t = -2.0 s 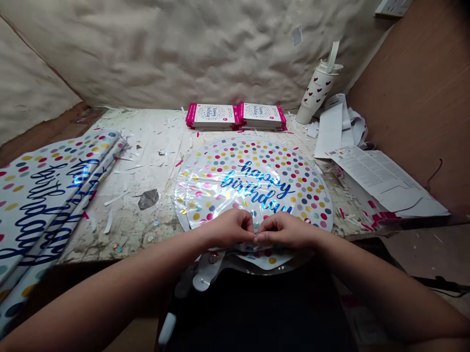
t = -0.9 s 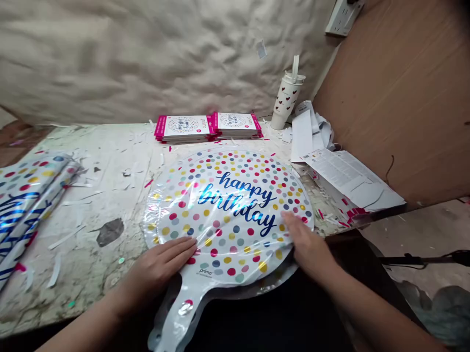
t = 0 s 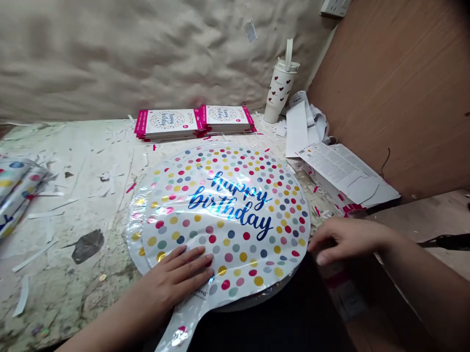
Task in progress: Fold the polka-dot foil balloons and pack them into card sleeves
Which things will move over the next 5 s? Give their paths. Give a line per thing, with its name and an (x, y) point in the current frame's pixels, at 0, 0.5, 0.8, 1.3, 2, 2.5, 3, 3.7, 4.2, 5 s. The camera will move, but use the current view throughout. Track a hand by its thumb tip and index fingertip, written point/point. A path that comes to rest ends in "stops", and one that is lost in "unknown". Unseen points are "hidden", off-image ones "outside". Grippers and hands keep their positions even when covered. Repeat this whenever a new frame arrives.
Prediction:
polka-dot birthday foil balloon: (226, 213) (225, 207) (227, 210) (225, 180) (219, 186) (218, 184) (188, 178) (176, 180) (230, 98) (248, 179)
left hand: (190, 287)/(216, 273) (165, 267)/(192, 248) (149, 240)/(169, 230) (162, 186)/(161, 189) (203, 226)/(202, 203) (246, 230)/(235, 200) unknown
right hand: (316, 257)/(306, 247) (301, 235)/(280, 216) (297, 214)/(285, 210) (274, 177)/(281, 187) (240, 215)/(242, 190) (267, 184)/(284, 173) (154, 242)/(159, 214) (175, 210)/(172, 212) (238, 163)/(225, 151) (294, 164)/(291, 168)

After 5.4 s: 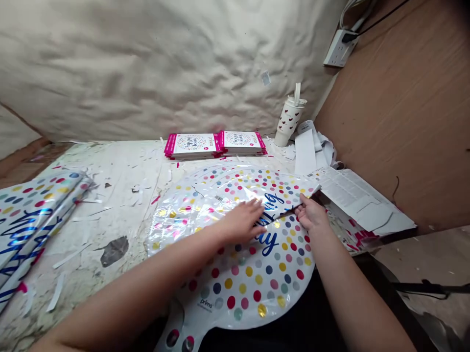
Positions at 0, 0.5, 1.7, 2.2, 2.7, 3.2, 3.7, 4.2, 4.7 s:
polka-dot birthday foil balloon: (261, 198) (233, 200) (204, 247) (213, 250) (209, 259) (221, 226) (208, 242) (215, 238) (216, 246)
left hand: (265, 228)/(265, 206) (247, 255)/(249, 244) (217, 277)/(216, 282) (154, 215)/(151, 201) (139, 274)/(141, 263) (199, 245)/(211, 240) (141, 220)/(143, 208) (238, 226)/(245, 207) (239, 228)/(246, 210)
right hand: (298, 194)/(302, 195) (239, 232)/(223, 218) (230, 256)/(218, 256) (246, 256)/(230, 256) (258, 263)/(231, 260) (253, 213)/(243, 211) (249, 253)/(237, 255) (249, 259)/(230, 251) (261, 250)/(259, 215)

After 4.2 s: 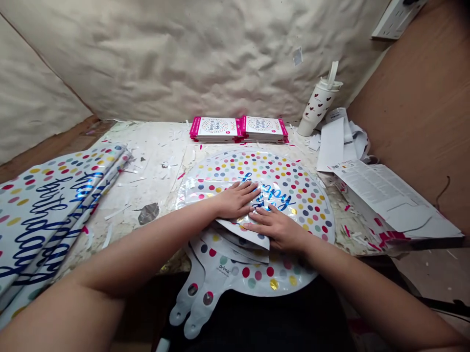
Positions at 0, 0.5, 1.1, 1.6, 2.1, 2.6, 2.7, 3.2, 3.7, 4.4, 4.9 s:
polka-dot birthday foil balloon: (231, 215) (231, 222) (232, 209) (222, 204) (229, 209) (257, 245) (259, 247) (247, 211) (255, 210) (247, 231) (271, 236)
white and pink card sleeve: (393, 198) (393, 198) (393, 198) (393, 198) (393, 198) (393, 198) (393, 198) (393, 198) (393, 198) (399, 189) (254, 215)
left hand: (254, 208)/(262, 191) (255, 209)/(262, 194) (227, 210)/(234, 194) (230, 236)/(228, 209) (230, 235)/(227, 211) (242, 251)/(261, 244) (241, 249)/(254, 246) (247, 212)/(235, 214) (242, 209)/(234, 215) (230, 235)/(237, 227) (255, 231)/(253, 234)
right hand: (262, 238)/(245, 228) (274, 233)/(275, 200) (262, 208)/(257, 215) (253, 188)/(255, 193) (252, 230)/(239, 227) (278, 253)/(260, 251) (276, 252)/(264, 249) (259, 207)/(255, 195) (246, 222)/(252, 194) (349, 184)/(341, 175) (280, 239)/(271, 232)

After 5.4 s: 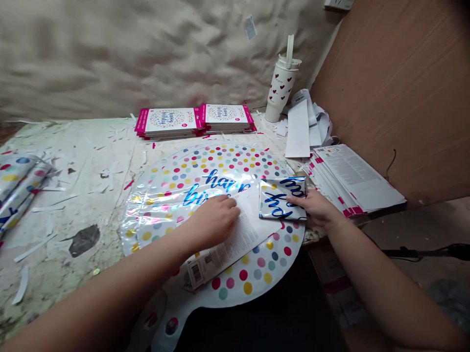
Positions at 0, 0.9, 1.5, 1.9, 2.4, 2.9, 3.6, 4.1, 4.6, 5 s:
white and pink card sleeve: (231, 240) (233, 249) (232, 201) (202, 223) (214, 274) (214, 271) (186, 228) (202, 221) (195, 218) (200, 220)
left hand: (237, 220)/(242, 221) (257, 225)/(256, 223) (224, 203)/(229, 198) (199, 220)/(194, 192) (206, 236)/(206, 243) (208, 232)/(208, 246) (188, 258)/(158, 219) (200, 274)/(211, 264) (196, 257)/(212, 240) (199, 265)/(213, 246)
right hand: (285, 198)/(286, 195) (273, 191)/(274, 197) (261, 204)/(254, 181) (241, 203)/(240, 187) (213, 229)/(207, 229) (216, 228)/(210, 231) (239, 235)/(219, 223) (236, 258)/(228, 256) (231, 235)/(233, 232) (236, 241)/(239, 245)

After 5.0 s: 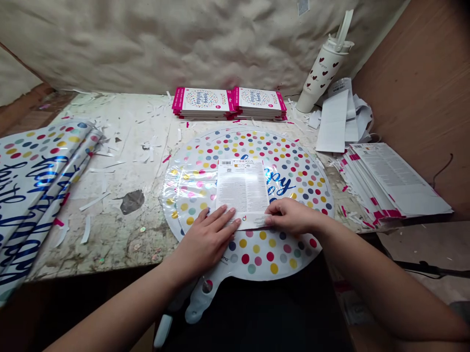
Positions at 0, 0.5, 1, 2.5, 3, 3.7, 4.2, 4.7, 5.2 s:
white and pink card sleeve: (242, 194) (244, 195) (240, 195) (251, 191) (257, 96) (262, 97) stops
left hand: (229, 237)/(242, 222) (228, 252)/(241, 229) (235, 217)/(244, 223) (235, 197)/(246, 198) (221, 195)/(227, 205) (252, 272)/(254, 273) (203, 235)/(212, 240) (215, 232)/(204, 212) (219, 257)/(222, 241)
right hand: (265, 221)/(267, 226) (262, 233)/(251, 216) (257, 230)/(248, 221) (281, 193)/(272, 179) (255, 101)/(256, 111) (289, 215)/(278, 209) (274, 232)/(271, 240) (272, 235)/(270, 231) (289, 197)/(283, 197)

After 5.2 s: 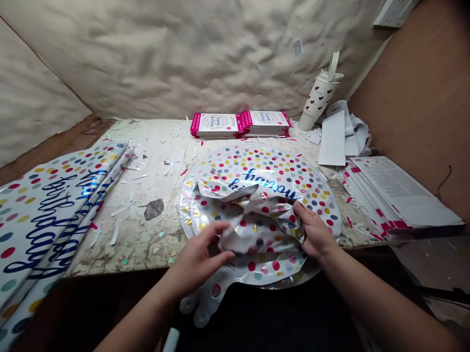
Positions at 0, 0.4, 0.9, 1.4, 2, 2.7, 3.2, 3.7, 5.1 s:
polka-dot birthday foil balloon: (261, 205) (260, 201) (254, 198) (256, 181) (254, 181) (254, 181) (238, 177) (232, 181) (253, 193)
left hand: (230, 257)/(233, 243) (211, 226)/(221, 205) (202, 230)/(217, 224) (208, 176)/(202, 183) (244, 215)/(243, 195) (276, 225)/(271, 198) unknown
right hand: (292, 205)/(287, 206) (281, 243)/(273, 236) (332, 226)/(317, 215) (312, 175)/(317, 179) (247, 197)/(247, 179) (299, 189)/(312, 179) (215, 210)/(216, 194) (208, 223)/(193, 203) (260, 217)/(250, 215)

